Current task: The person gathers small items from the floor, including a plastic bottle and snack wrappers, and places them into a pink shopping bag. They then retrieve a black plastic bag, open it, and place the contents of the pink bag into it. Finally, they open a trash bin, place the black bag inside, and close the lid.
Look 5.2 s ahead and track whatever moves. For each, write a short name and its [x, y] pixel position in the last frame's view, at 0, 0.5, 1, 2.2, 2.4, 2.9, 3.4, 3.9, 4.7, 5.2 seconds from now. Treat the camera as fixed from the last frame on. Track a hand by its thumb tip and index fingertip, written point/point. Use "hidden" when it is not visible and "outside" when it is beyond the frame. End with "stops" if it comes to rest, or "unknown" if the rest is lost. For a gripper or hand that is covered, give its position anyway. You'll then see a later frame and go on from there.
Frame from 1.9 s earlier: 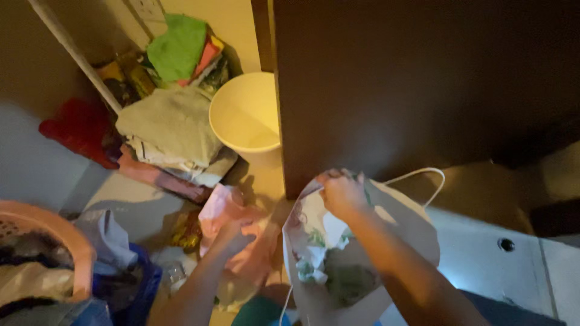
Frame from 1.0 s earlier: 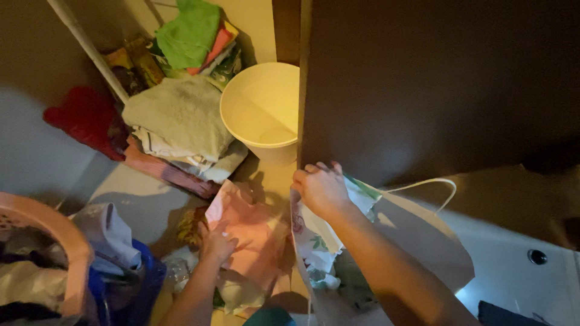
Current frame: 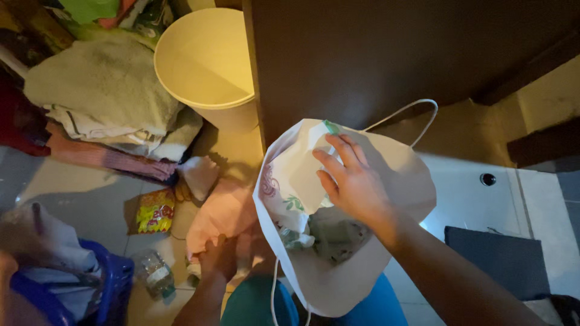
pink paper shopping bag: [340, 213] [327, 228] [349, 244] [383, 202] stops
crumpled pink plastic bag with white tissue: [227, 222] [208, 204] [270, 167] [386, 217] stops
small clear plastic bottle: [157, 274] [157, 274] [157, 274] [157, 274] [157, 274] [157, 274] [184, 247] [191, 236] [198, 239] [173, 226]
green and clear snack wrapper: hidden outside outside outside outside outside outside [221, 227] [230, 242] [206, 233]
left hand: [232, 255]/[236, 235] [204, 248]/[177, 234] [300, 294]/[269, 252] [240, 236]/[236, 223] [253, 270]/[246, 254] [216, 267]/[197, 250] [203, 253]/[180, 241] [214, 247]/[184, 233] [221, 248]/[202, 235] [192, 226]/[186, 217]
right hand: [321, 175]/[316, 155] [307, 209]/[307, 174] [359, 194]/[364, 165] [272, 271]/[261, 242] outside/[229, 303] outside/[185, 287] [235, 241]/[238, 198] [242, 253]/[237, 213] [243, 239]/[240, 235] [225, 227]/[221, 219]

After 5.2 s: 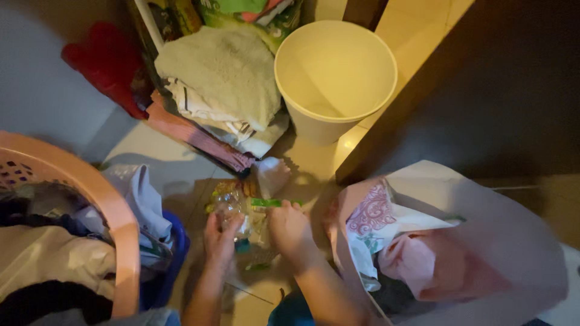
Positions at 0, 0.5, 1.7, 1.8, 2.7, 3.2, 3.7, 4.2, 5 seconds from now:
small clear plastic bottle: [234, 216] [400, 267] hidden hidden hidden hidden hidden hidden hidden
green and clear snack wrapper: [263, 231] [332, 227] [392, 235] stops
yellow snack wrapper: [222, 191] [222, 191] [222, 191] [222, 191] [206, 193] [211, 195] hidden hidden [380, 251]
crumpled white tissue: [271, 175] [271, 175] [271, 175] [271, 175] [250, 168] [249, 178] [247, 170] [284, 143] [454, 253]
bunch of orange peel scraps: [249, 187] hidden hidden hidden hidden [238, 189] [233, 190] [256, 153] [414, 220]
left hand: [240, 218]/[231, 206] [306, 192]/[300, 165] [276, 187]/[266, 175] [264, 188]/[255, 178] [237, 194]/[222, 176] [236, 190]/[233, 182] [234, 189]/[228, 186] [263, 157]/[256, 141] [430, 240]/[426, 217]
right hand: [275, 228]/[272, 219] [361, 228]/[347, 194] [324, 185]/[314, 169] [311, 179]/[302, 167] [258, 182]/[248, 156] [254, 189]/[243, 163] [254, 183]/[242, 158] [293, 165]/[284, 121] [485, 273]/[470, 223]

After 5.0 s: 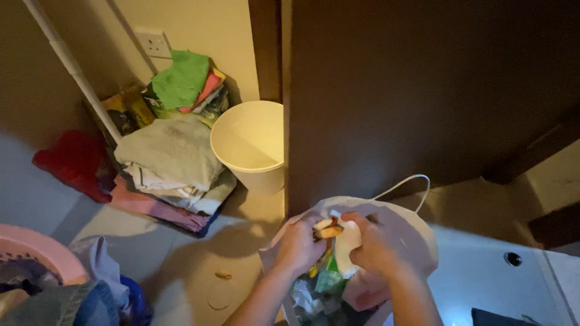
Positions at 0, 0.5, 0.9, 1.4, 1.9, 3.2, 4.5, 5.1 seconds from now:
yellow snack wrapper: [314, 264] [374, 231] stops
small orange peel strip: [223, 275] [223, 275] [223, 275] [223, 275] [223, 275] [223, 268] [273, 189] [312, 241]
thin rubber band: [219, 297] [219, 297] [219, 297] [219, 297] [210, 260] [199, 261] [226, 168] hidden
left hand: [328, 239]/[325, 223] [271, 223]/[270, 211] [238, 259]/[242, 256] [267, 303]/[265, 301] [234, 282]/[229, 276] [219, 287]/[212, 282] [267, 188]/[264, 188] [332, 244]/[332, 236]
right hand: [361, 252]/[346, 218] [293, 244]/[290, 221] [240, 252]/[233, 238] [244, 248]/[241, 238] [234, 245]/[232, 235] [223, 269]/[230, 269] [276, 204]/[285, 196] [346, 243]/[348, 230]

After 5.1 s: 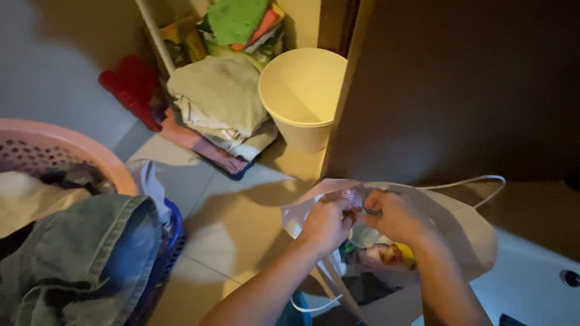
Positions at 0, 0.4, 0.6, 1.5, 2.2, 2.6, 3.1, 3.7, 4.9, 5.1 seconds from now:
pink paper shopping bag: [385, 254] [393, 252] [386, 248] [289, 224] [249, 217] [254, 217] [258, 227] [300, 226] [362, 166] [377, 148]
small orange peel strip: [332, 212] [349, 245] [349, 245] hidden hidden hidden hidden hidden hidden hidden
dark brown wooden door: [462, 95] [462, 95] [462, 95] [462, 95] [492, 76] [532, 111] outside outside stops
left hand: [352, 218]/[353, 211] [324, 230]/[323, 223] [301, 226]/[304, 222] [198, 177]/[200, 179] [197, 196]/[195, 182] [187, 200]/[187, 182] [193, 183]/[191, 175] [263, 191]/[268, 187] [325, 106]/[331, 85] [302, 108]/[304, 89]
right hand: [366, 220]/[371, 209] [364, 218]/[361, 201] [357, 211]/[360, 187] [274, 190]/[276, 185] [287, 150]/[298, 142] [270, 181]/[284, 183] [308, 177]/[310, 189] [371, 196]/[369, 207] [403, 118]/[406, 124] [421, 81]/[422, 90]

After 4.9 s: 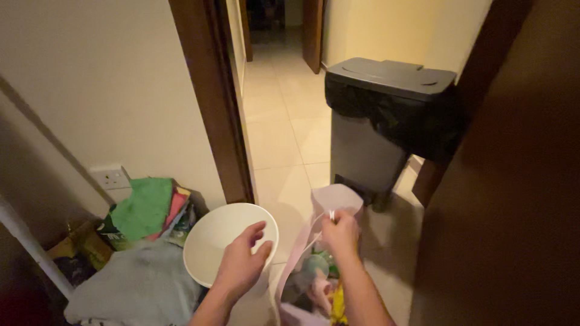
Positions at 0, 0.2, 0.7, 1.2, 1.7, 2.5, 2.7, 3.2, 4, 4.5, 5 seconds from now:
pink paper shopping bag: [315, 267] [316, 243] [298, 195] [300, 178] stops
black and yellow plastic packet: [80, 254] [80, 254] [80, 254] [80, 254] [80, 254] [80, 254] [80, 254] [123, 265] [87, 281] [80, 284] [78, 271]
folded grey towel: [136, 285] [136, 285] [136, 285] [136, 285] [136, 285] [136, 285] [188, 280] [197, 296] [194, 298] [190, 297] [187, 296]
left hand: [269, 245]/[262, 224] [243, 252]/[235, 234] [230, 253]/[221, 234] [234, 260]/[226, 243] [229, 268]/[217, 254] [137, 286]/[137, 286] [100, 283]/[95, 280] [84, 258]/[69, 250] [72, 289]/[67, 298] [70, 295]/[65, 304] [72, 294]/[60, 292]
right hand: [326, 217]/[330, 219] [319, 185]/[322, 188] [308, 170]/[312, 172] [285, 201]/[285, 190] [244, 240]/[243, 217] [171, 285]/[159, 256] [177, 286]/[159, 257] [183, 309]/[184, 302] [182, 300]/[186, 299] [177, 299]/[176, 300] [170, 307]/[173, 304]

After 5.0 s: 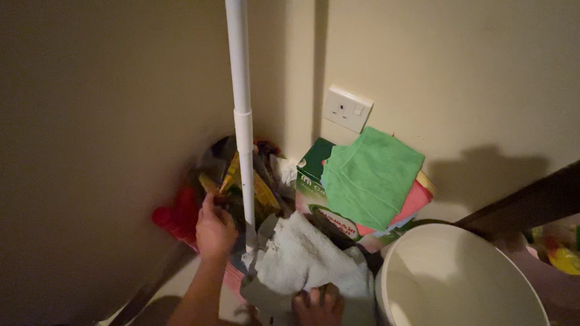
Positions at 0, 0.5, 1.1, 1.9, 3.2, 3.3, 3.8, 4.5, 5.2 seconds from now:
black and yellow plastic packet: [240, 195] [244, 200] [244, 200] [251, 200] [254, 194] [251, 198] [228, 216] outside outside
folded grey towel: [308, 270] [321, 267] [327, 268] [331, 288] [331, 271] [335, 273] [328, 292] stops
left hand: [221, 208]/[212, 195] [289, 217]/[283, 214] [309, 273]/[301, 245] [234, 226]/[220, 191] [206, 146]/[201, 150] [201, 144]/[196, 147] [164, 160]/[163, 167] [266, 272]/[265, 261] outside
right hand: [299, 293]/[304, 295] [295, 304]/[300, 283] [312, 306]/[314, 278] outside/[318, 307] outside/[318, 300] outside/[322, 300] outside/[329, 304] outside/[395, 314] outside

